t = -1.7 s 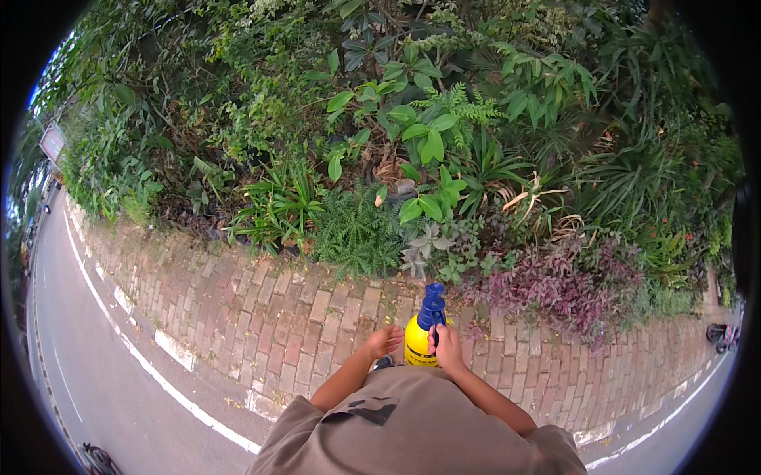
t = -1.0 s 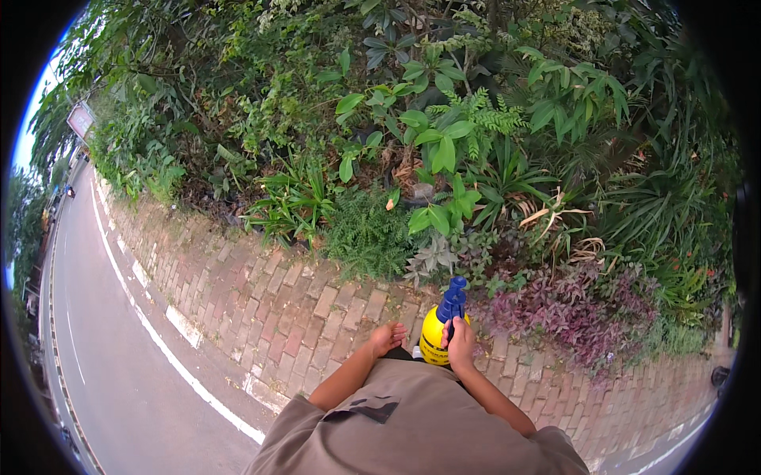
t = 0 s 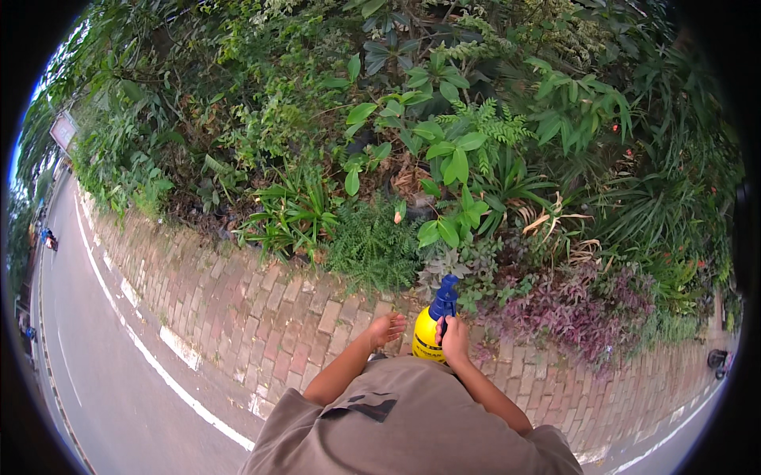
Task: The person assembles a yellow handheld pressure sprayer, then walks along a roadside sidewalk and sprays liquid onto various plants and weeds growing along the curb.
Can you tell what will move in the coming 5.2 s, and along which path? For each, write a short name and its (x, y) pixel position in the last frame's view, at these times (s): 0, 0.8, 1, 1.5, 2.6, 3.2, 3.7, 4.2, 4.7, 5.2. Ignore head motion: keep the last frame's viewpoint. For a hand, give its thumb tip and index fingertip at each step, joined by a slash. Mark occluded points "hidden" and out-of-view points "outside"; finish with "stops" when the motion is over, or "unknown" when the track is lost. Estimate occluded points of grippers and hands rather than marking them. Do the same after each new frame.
yellow pressure sprayer with blue pump head: (434, 321) (386, 348) (367, 352) (375, 349) (374, 354) (365, 349) (349, 329) (340, 301) (348, 258) (316, 253)
left hand: (396, 313)/(404, 317) (362, 333)/(371, 339) (355, 336)/(362, 341) (355, 331)/(363, 336) (353, 332)/(361, 337) (345, 327)/(356, 334) (335, 324)/(347, 328) (320, 300)/(329, 301) (315, 282)/(323, 285) (305, 260)/(314, 265)
right hand: (449, 318)/(439, 325) (392, 345)/(387, 356) (374, 349)/(371, 362) (382, 346)/(376, 357) (371, 355)/(372, 365) (363, 350)/(364, 360) (358, 330)/(354, 341) (354, 298)/(350, 307) (355, 253)/(353, 265) (325, 251)/(321, 260)

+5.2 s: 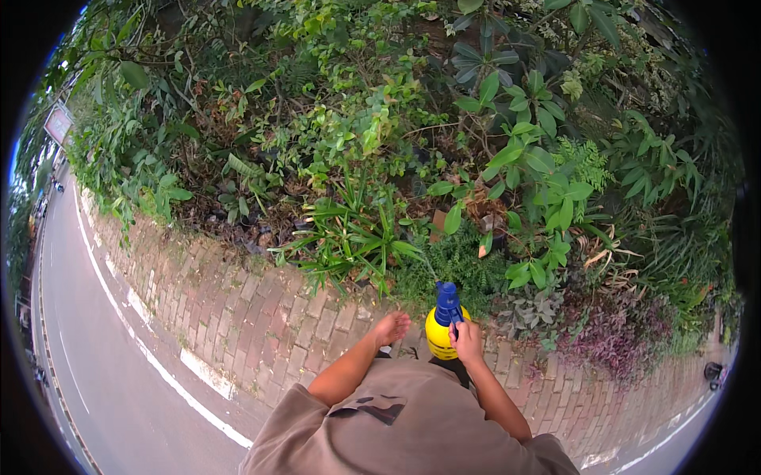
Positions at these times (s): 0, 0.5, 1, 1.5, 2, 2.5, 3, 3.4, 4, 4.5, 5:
yellow pressure sprayer with blue pump head: (446, 323) (390, 321) (398, 340) (441, 383) (444, 417) (435, 408) (426, 408) (418, 417) (413, 409) (376, 402) (386, 400)
left hand: (401, 311)/(409, 315) (374, 301)/(383, 305) (383, 312)/(390, 317) (403, 352)/(408, 355) (427, 384)/(425, 388) (417, 382)/(418, 388) (416, 373)/(415, 384) (409, 395)/(404, 399) (401, 393)/(397, 396) (379, 381)/(379, 395) (387, 374)/(388, 391)
right hand: (459, 322)/(452, 330) (408, 321)/(400, 329) (420, 334)/(410, 342) (450, 382)/(439, 389) (450, 415)/(441, 422) (434, 405)/(428, 412) (424, 408)/(418, 415) (416, 412)/(410, 417) (420, 404)/(409, 407) (390, 412)/(380, 410) (395, 413)/(384, 410)

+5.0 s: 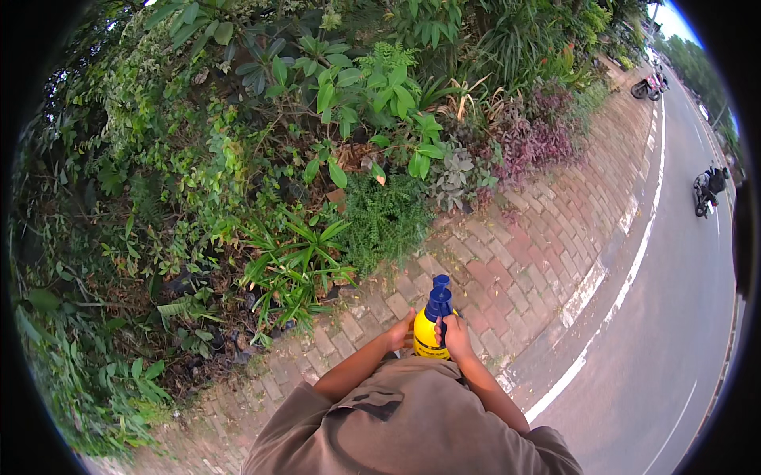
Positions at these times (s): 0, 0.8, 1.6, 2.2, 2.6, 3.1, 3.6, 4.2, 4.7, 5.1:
yellow pressure sprayer with blue pump head: (433, 321) (489, 279) (546, 238) (548, 215) (569, 222) (581, 230) (572, 221) (556, 225) (556, 214) (561, 211)
left hand: (413, 307)/(430, 320) (479, 273)/(489, 282) (541, 246)/(549, 256) (537, 222)/(551, 228) (558, 233)/(569, 229) (574, 237)/(582, 237) (563, 228)/(570, 230) (550, 231)/(558, 231) (545, 220)/(556, 223) (537, 206)/(535, 215)
right hand: (446, 315)/(439, 323) (500, 272)/(495, 283) (557, 219)/(557, 232) (559, 196)/(560, 208) (575, 204)/(579, 216) (587, 213)/(590, 224) (577, 204)/(580, 215) (559, 206)/(562, 218) (564, 198)/(565, 212) (573, 197)/(577, 209)

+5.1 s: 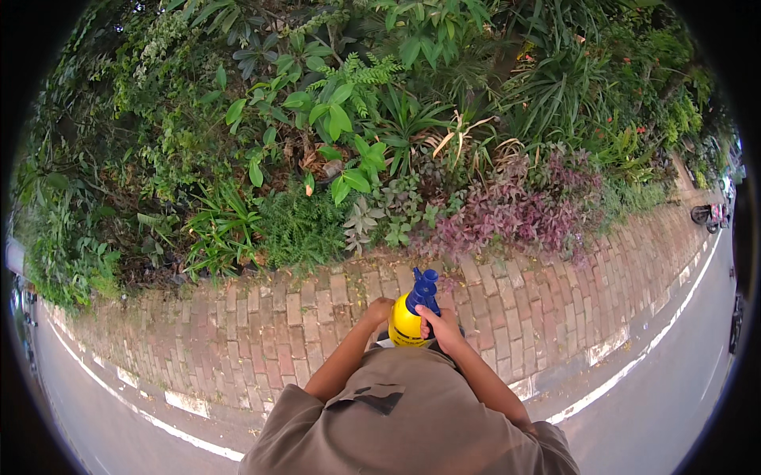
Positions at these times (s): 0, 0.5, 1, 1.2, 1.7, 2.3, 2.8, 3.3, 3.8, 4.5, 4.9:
yellow pressure sprayer with blue pump head: (414, 313) (455, 312) (475, 321) (474, 329) (491, 309) (502, 320) (527, 328) (555, 306) (577, 288) (592, 222) (585, 228)
left hand: (394, 291)/(399, 299) (473, 270)/(452, 273) (509, 287)/(493, 285) (500, 307)/(490, 306) (510, 279)/(499, 265) (528, 280)/(534, 263) (537, 309)/(543, 298) (585, 271)/(596, 266) (597, 283)/(603, 278) (551, 224)/(555, 233) (572, 229)/(578, 238)
right hand: (420, 309)/(422, 326) (442, 325)/(450, 330) (468, 330)/(472, 334) (473, 330)/(474, 334) (478, 324)/(479, 326) (491, 330)/(491, 333) (519, 331)/(518, 337) (539, 319)/(537, 318) (578, 289)/(578, 290) (595, 228)/(597, 235) (591, 217)/(592, 228)

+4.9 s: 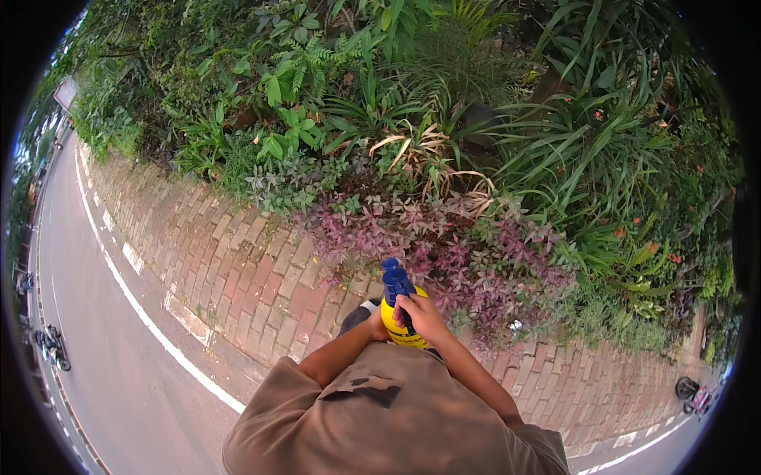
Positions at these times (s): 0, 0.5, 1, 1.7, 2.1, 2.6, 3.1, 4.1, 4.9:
yellow pressure sprayer with blue pump head: (402, 308) (414, 344) (411, 347) (387, 338) (363, 329) (367, 316) (385, 320) (426, 337) (399, 330)
left hand: (399, 298)/(393, 313) (406, 335)/(423, 338) (408, 342)/(419, 351) (388, 330)/(395, 341) (372, 324)/(378, 335) (371, 317)/(376, 328) (384, 322)/(390, 331) unknown
right hand: (400, 299)/(396, 312) (422, 338)/(419, 348) (422, 348)/(418, 357) (397, 329)/(392, 338) (369, 319)/(365, 329) (375, 309)/(371, 319) (395, 310)/(393, 323) (434, 326)/(431, 336) (413, 321)/(408, 330)

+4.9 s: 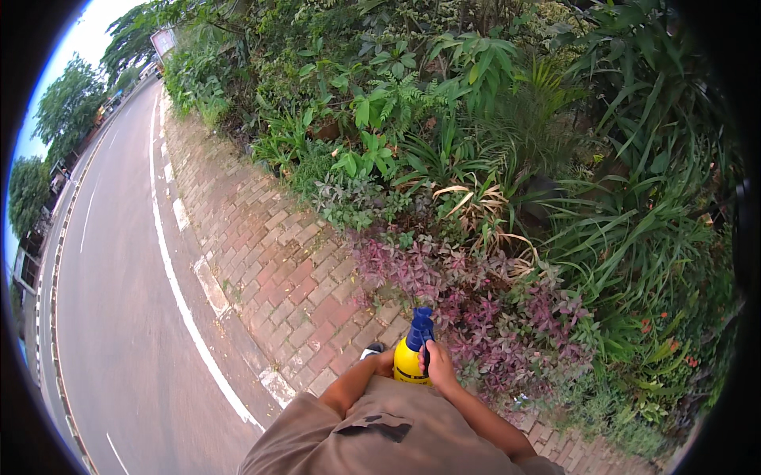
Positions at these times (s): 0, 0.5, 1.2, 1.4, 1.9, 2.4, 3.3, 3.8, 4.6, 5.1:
yellow pressure sprayer with blue pump head: (414, 349) (402, 337) (388, 333) (387, 332) (389, 333) (400, 341) (408, 348) (400, 339) (388, 328) (384, 337)
right hand: (429, 345)/(422, 352) (418, 330)/(408, 337) (402, 327)/(392, 332) (401, 324)/(391, 330) (403, 326)/(393, 331) (417, 336)/(405, 340) (423, 341)/(412, 348) (411, 330)/(400, 336) (397, 316)/(386, 323) (397, 319)/(388, 326)

